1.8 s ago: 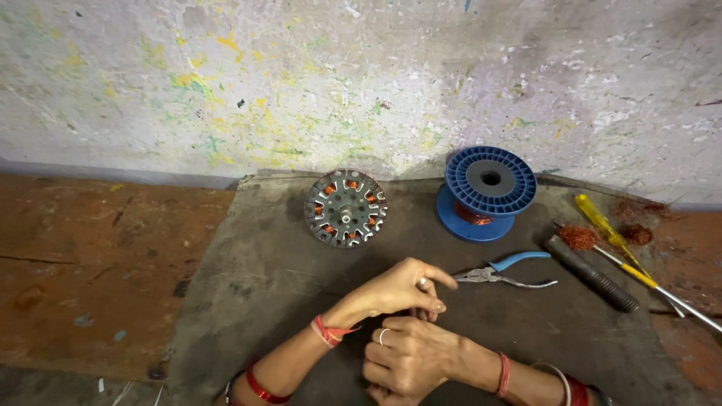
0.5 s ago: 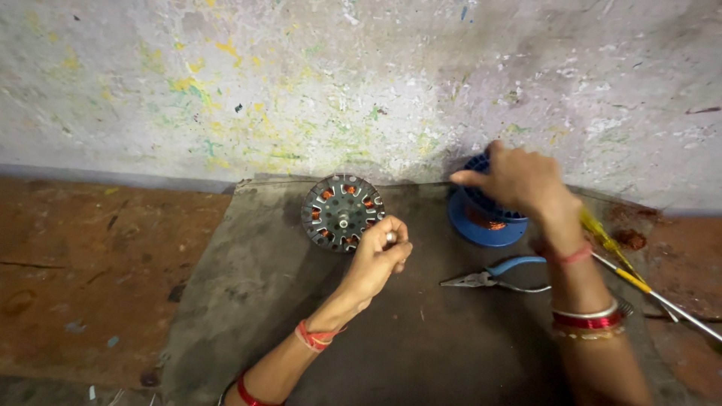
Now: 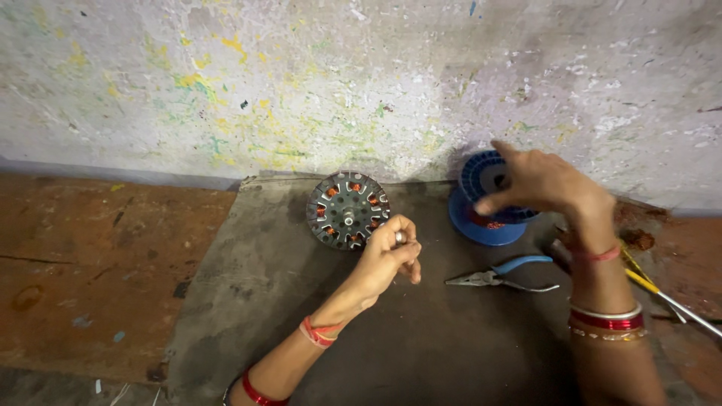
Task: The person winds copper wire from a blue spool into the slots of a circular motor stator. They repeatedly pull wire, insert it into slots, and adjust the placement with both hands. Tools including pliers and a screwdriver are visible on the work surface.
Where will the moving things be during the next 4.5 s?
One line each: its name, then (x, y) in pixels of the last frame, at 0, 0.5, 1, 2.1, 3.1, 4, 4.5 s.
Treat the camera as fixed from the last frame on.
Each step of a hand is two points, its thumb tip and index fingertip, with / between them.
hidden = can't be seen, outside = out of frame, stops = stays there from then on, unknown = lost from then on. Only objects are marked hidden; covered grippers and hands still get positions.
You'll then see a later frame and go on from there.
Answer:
thin copper wire strand: hidden (433, 254) (431, 269) hidden (452, 267) stops
left hand: (418, 245)/(412, 241) (423, 251)/(414, 245) (422, 250)/(412, 245) (435, 293)/(451, 262) (430, 282)/(433, 287) (436, 275)/(439, 284) (434, 274)/(439, 283)
right hand: (476, 211)/(493, 139) (497, 218)/(492, 156) (480, 210)/(492, 161) (472, 209)/(486, 162) (470, 201)/(496, 157) (477, 221)/(488, 163) (500, 220)/(497, 165)

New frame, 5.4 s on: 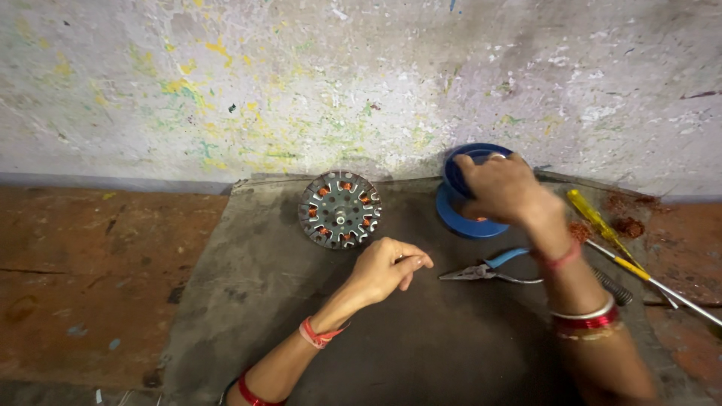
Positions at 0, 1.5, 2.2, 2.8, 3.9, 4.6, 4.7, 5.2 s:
blue spool of copper wire: (477, 192) (469, 193) (459, 192) (462, 193) (465, 193) (467, 192) (469, 192) (476, 190)
left hand: (421, 259)/(427, 264) (421, 261)/(426, 267) (419, 261)/(423, 265) (420, 258)/(426, 250) (396, 260)/(422, 230) (400, 269)/(424, 235) (401, 269)/(425, 236) (367, 211)/(376, 191)
right hand: (466, 210)/(467, 163) (427, 192)/(459, 168) (441, 208)/(450, 174) (443, 210)/(456, 172) (445, 207)/(460, 175) (458, 211)/(452, 167) (458, 215)/(451, 166) (427, 175)/(426, 160)

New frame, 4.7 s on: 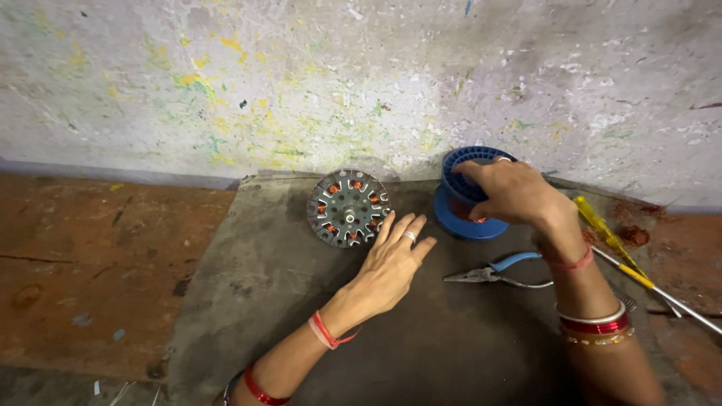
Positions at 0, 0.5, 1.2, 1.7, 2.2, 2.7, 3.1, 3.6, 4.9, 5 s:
thin copper wire strand: hidden hidden (390, 203) (393, 197) (392, 198) (401, 215) (399, 204) (398, 192) (390, 183) (390, 183)
left hand: (407, 269)/(431, 237) (375, 211)/(385, 191) (346, 205)/(336, 167) (349, 203)/(349, 170) (354, 197)/(344, 167) (396, 224)/(392, 213) (382, 216)/(383, 191) (377, 209)/(369, 177) (373, 207)/(360, 160) (373, 207)/(359, 158)
right hand: (465, 217)/(459, 167) (435, 175)/(435, 161) (398, 212)/(396, 202) (401, 199)/(399, 194) (404, 201)/(401, 197) (409, 209)/(410, 214) (410, 210)/(429, 225) (412, 194)/(425, 193) (404, 184)/(395, 188) (405, 183)/(396, 187)

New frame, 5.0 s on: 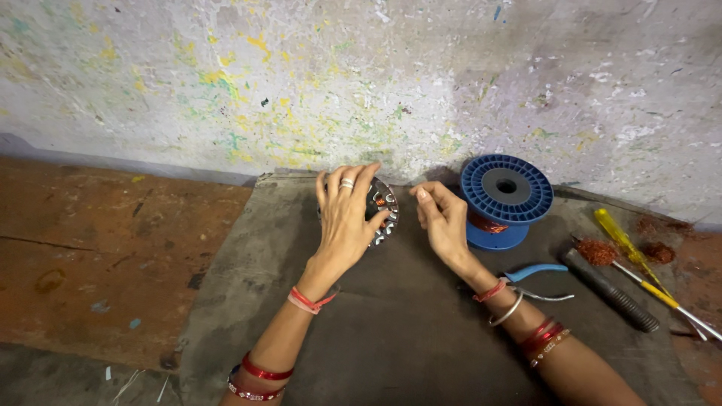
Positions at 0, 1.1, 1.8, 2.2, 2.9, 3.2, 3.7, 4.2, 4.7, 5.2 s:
thin copper wire strand: (406, 189) (406, 188) (401, 198) (401, 206) (402, 189) (404, 200) (405, 209) hidden hidden hidden
left hand: (388, 213)/(377, 164) (384, 213)/(377, 169) (380, 211)/(375, 168) (384, 213)/(379, 170) (385, 217)/(386, 181) (376, 208)/(368, 175) (384, 217)/(365, 175) (413, 234)/(406, 205) (428, 271)/(411, 281) (406, 265)/(390, 276)
right hand: (421, 190)/(412, 194) (416, 192)/(418, 192) (417, 196)/(412, 205) (409, 211)/(407, 200) (412, 193)/(411, 194) (423, 198)/(417, 203) (417, 205)/(437, 217) (409, 210)/(413, 208) (469, 183)/(495, 179) (504, 229)/(492, 188)

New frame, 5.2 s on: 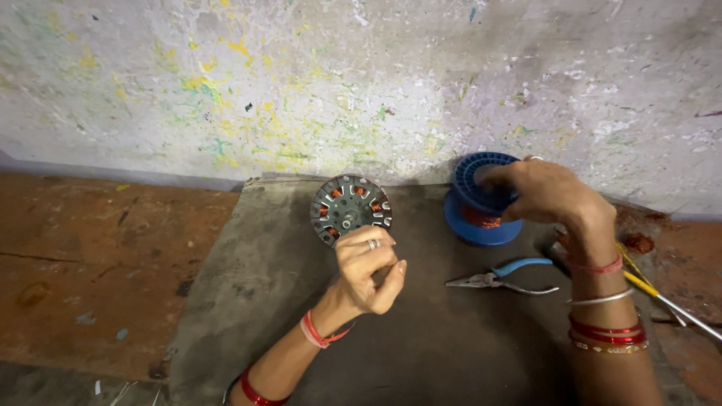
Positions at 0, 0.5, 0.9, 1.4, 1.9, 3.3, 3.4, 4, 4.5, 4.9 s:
blue spool of copper wire: (487, 200) (489, 198) (489, 199) (477, 198) (476, 198) (473, 197) (474, 197) (464, 197) (468, 197) (472, 196)
left hand: (399, 261)/(383, 273) (416, 275)/(403, 280) (421, 281)/(408, 285) (429, 283)/(415, 287) (416, 273)/(419, 270) (400, 256)/(430, 230) (398, 255)/(430, 228) (397, 258)/(428, 231) (377, 214)/(385, 188) (375, 220)/(355, 167)
right hand: (494, 221)/(481, 181) (489, 222)/(473, 171) (460, 194)/(496, 178) (454, 204)/(480, 173) (466, 221)/(470, 175) (488, 205)/(470, 174) (502, 210)/(475, 177) (468, 224)/(461, 172) (444, 200)/(425, 181) (403, 224)/(402, 208)

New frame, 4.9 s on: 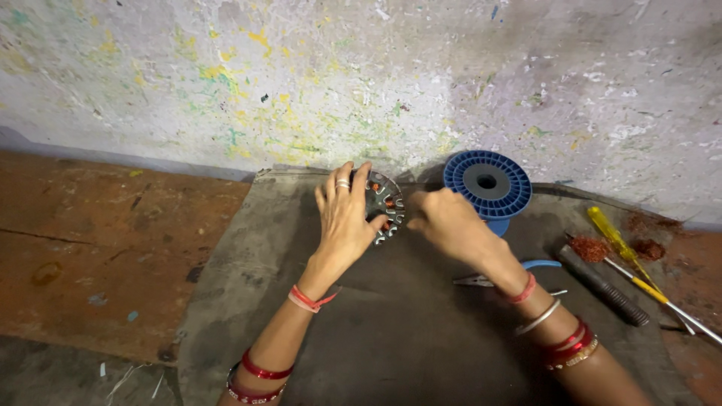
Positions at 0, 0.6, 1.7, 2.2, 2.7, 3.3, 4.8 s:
circular motor stator: (364, 208) (364, 212) (356, 228) (362, 222) (365, 210) stops
thin copper wire strand: hidden (406, 200) (416, 203) hidden hidden hidden (431, 226)
left hand: (384, 218)/(366, 164) (365, 214)/(364, 172) (344, 214)/(353, 206) (345, 204)/(354, 190) (391, 209)/(389, 189) (426, 229)/(425, 253) (412, 219)/(418, 243)
right hand: (412, 223)/(411, 207) (420, 199)/(417, 197) (428, 202)/(430, 192) (454, 156)/(442, 178) (396, 206)/(401, 217) (500, 135)/(495, 178) (493, 221)/(492, 173)

